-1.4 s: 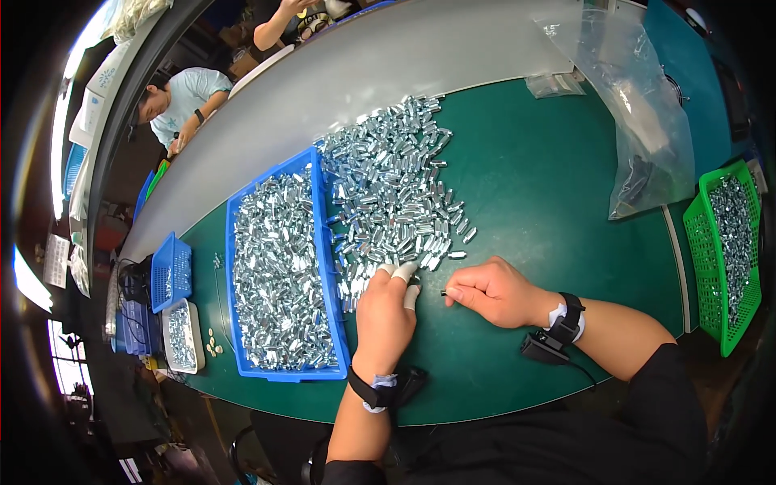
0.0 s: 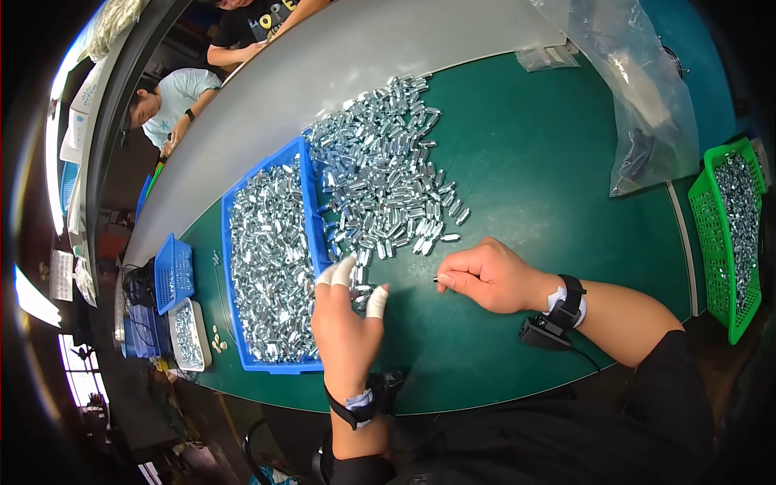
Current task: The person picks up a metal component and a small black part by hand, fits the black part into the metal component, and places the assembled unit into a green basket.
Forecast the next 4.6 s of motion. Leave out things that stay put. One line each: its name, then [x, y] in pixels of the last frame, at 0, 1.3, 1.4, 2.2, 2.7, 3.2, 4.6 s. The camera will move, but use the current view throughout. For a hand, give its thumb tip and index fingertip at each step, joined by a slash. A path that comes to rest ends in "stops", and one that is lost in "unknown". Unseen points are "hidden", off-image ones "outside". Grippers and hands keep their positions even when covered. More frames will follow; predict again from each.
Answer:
silver metal component: hidden hidden hidden [401, 275] [423, 280] [428, 283] hidden
left hand: [376, 293]/[351, 264] [423, 287]/[421, 274] [425, 287]/[423, 277] [406, 277]/[402, 258] [418, 280]/[421, 271] [421, 279]/[423, 280] [432, 289]/[423, 282]

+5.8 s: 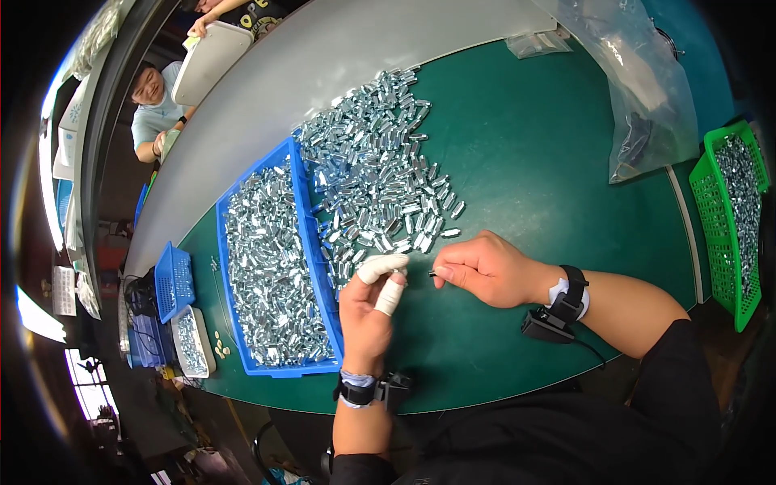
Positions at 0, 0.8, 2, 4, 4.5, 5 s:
left hand: [405, 275]/[400, 265] [338, 272]/[337, 265] [388, 270]/[382, 248] [438, 288]/[433, 282] [335, 274]/[319, 251] [408, 261]/[395, 241]

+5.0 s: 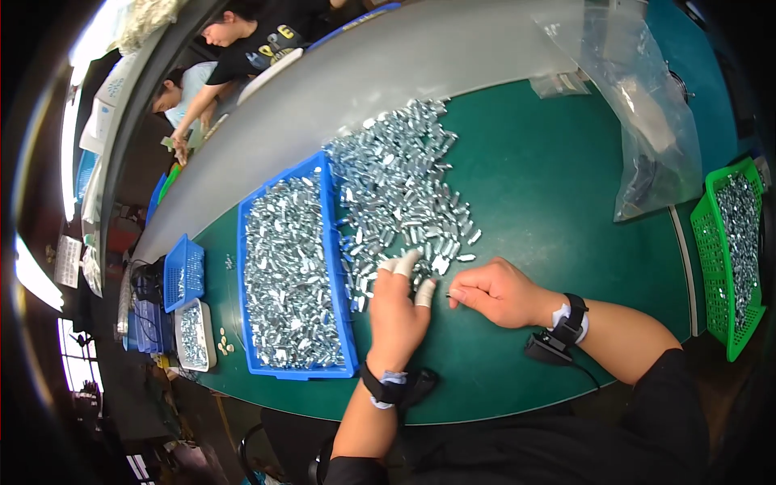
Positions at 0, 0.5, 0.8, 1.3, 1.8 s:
silver metal component: hidden [426, 288] [439, 302] [446, 301] hidden
left hand: [424, 281]/[415, 261] [429, 292]/[431, 281] [443, 303]/[447, 292] [452, 301]/[452, 296] [325, 286]/[296, 271]

